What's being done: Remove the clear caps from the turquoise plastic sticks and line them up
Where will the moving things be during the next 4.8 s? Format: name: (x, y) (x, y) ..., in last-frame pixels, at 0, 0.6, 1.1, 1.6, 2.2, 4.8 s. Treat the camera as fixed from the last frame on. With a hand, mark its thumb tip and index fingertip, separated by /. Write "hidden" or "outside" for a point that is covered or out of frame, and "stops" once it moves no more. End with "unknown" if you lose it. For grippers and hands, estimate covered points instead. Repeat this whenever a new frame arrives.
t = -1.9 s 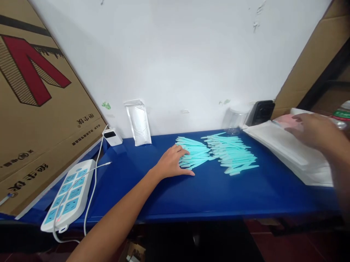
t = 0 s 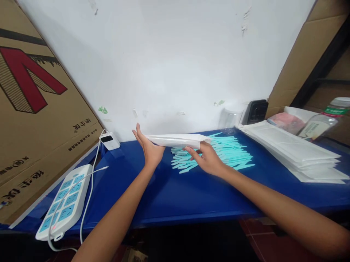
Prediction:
white padded envelope: (176, 140) (172, 143) (176, 135) (186, 121) (182, 125) hidden
bunch of turquoise sticks: hidden hidden hidden (194, 165) (196, 167) (185, 154)
left hand: (167, 140)/(139, 124) (156, 131)/(157, 134) (175, 117)/(171, 110) (189, 100)/(185, 89) (178, 98)/(180, 94) unknown
right hand: (187, 150)/(181, 147) (190, 159)/(188, 159) (184, 156)/(177, 161) (187, 159)/(183, 166) (194, 153)/(190, 164) (179, 158)/(189, 150)

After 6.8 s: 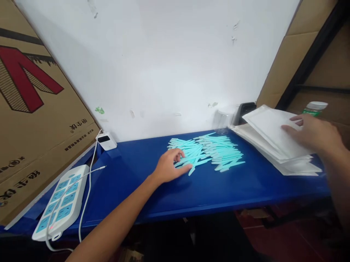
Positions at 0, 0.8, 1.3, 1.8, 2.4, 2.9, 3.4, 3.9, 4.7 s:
white padded envelope: (278, 132) (270, 140) stops
turquoise plastic stick: hidden hidden hidden hidden hidden (182, 151) (191, 142) (186, 152) (189, 141)
left hand: (190, 164)/(183, 158) (234, 183)/(239, 194) unknown
right hand: (282, 126)/(288, 121) (190, 143)/(190, 145) (192, 141)/(192, 143) (193, 143)/(193, 146) (190, 162)/(191, 161) (188, 149)/(188, 151) (192, 143)/(193, 145) (188, 152)/(191, 155) (192, 144)/(191, 145)

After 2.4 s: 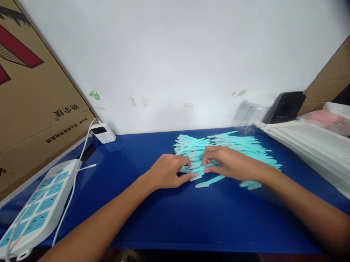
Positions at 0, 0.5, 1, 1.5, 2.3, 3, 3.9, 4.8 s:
turquoise plastic stick: hidden (195, 156) (209, 145) (202, 160) (203, 143) (204, 139) (201, 147) (200, 151)
small clear cap: hidden hidden (141, 143) (141, 145) (140, 150) stops
left hand: (196, 177)/(191, 172) (186, 155)/(184, 157) (142, 142)/(140, 145) (158, 144)/(157, 145) (186, 158)/(185, 154) (178, 147)/(179, 148) (174, 144)/(172, 148) (184, 152)/(182, 155)
right hand: (204, 171)/(205, 169) (202, 154)/(202, 157) (208, 145)/(210, 148) (203, 158)/(206, 161) (207, 146)/(206, 148) (208, 142)/(205, 146) (206, 148)/(207, 156) (201, 152)/(203, 160)

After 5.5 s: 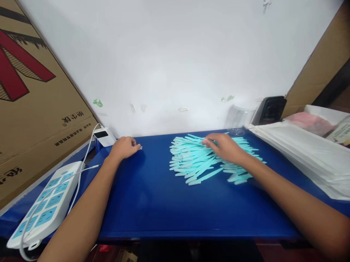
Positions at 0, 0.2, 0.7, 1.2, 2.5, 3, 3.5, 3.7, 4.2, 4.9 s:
turquoise plastic stick: (198, 138) (198, 138) (192, 136) (150, 148) (151, 155) stops
turquoise plastic stick: (196, 140) (196, 140) (189, 139) (148, 150) stops
turquoise plastic stick: hidden hidden hidden hidden hidden hidden (185, 150) (186, 149) (188, 149) (198, 135)
small clear cap: (141, 147) hidden hidden hidden hidden (129, 150) stops
small clear cap: hidden hidden hidden hidden hidden hidden hidden hidden (175, 147) (157, 140)
left hand: (140, 145)/(135, 149) (141, 145)/(136, 147) (138, 148)/(136, 148) (132, 148)/(129, 148) (145, 146)/(136, 150) (179, 159)/(177, 155) (180, 158)/(180, 151) (181, 154)/(181, 151) (178, 150)/(177, 152) (158, 139)/(157, 142)
right hand: (203, 141)/(206, 148) (203, 141)/(207, 148) (194, 140)/(196, 149) (156, 160)/(156, 156) (170, 148)/(171, 149) (196, 154)/(196, 154) (194, 152)/(194, 152) (191, 153)/(190, 152) (187, 152)/(191, 153) (194, 140)/(200, 141)

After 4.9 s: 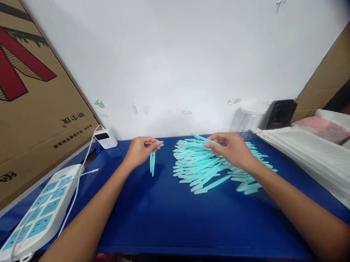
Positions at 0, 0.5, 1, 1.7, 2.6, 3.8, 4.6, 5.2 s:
turquoise plastic stick: (205, 140) (201, 147) (191, 157) (199, 150) (185, 154) (134, 167) (146, 163) (150, 162)
turquoise plastic stick: hidden hidden (189, 159) (198, 153) (180, 152) (127, 172) (143, 168) (147, 165)
turquoise plastic stick: hidden hidden hidden hidden (192, 154) (199, 145) stops
small clear cap: (161, 144) (133, 153) stops
small clear cap: hidden hidden (180, 156) (136, 154) stops
left hand: (161, 143)/(160, 145) (137, 147)/(133, 150) (181, 155)/(181, 158) (138, 147)/(137, 148) (187, 155)/(184, 165) (141, 156)/(137, 158) (152, 155)/(148, 158) (155, 150)/(146, 158)
right hand: (201, 146)/(206, 146) (197, 150)/(202, 151) (192, 164)/(196, 165) (194, 155)/(200, 154) (187, 161)/(192, 164) (195, 149)/(200, 159) stops

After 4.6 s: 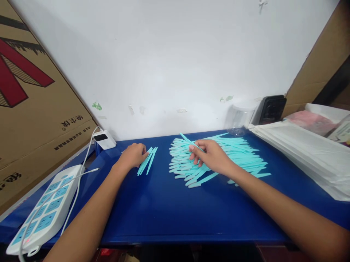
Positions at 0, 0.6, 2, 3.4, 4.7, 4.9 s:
turquoise plastic stick: (144, 162) (148, 160) (152, 150) stops
turquoise plastic stick: (141, 166) (145, 163) (149, 152) stops
turquoise plastic stick: (191, 143) (190, 143) (180, 153) (160, 163) hidden hidden
left hand: (149, 154)/(146, 157) (152, 149)/(144, 156) (180, 152)/(177, 157) (169, 150)/(168, 147) (177, 158)/(176, 159) (179, 159)/(177, 158)
right hand: (187, 146)/(193, 156) (188, 147)/(193, 157) (179, 159)/(182, 166) (191, 158)/(191, 152) (193, 155)/(192, 157) (192, 156)/(190, 157)

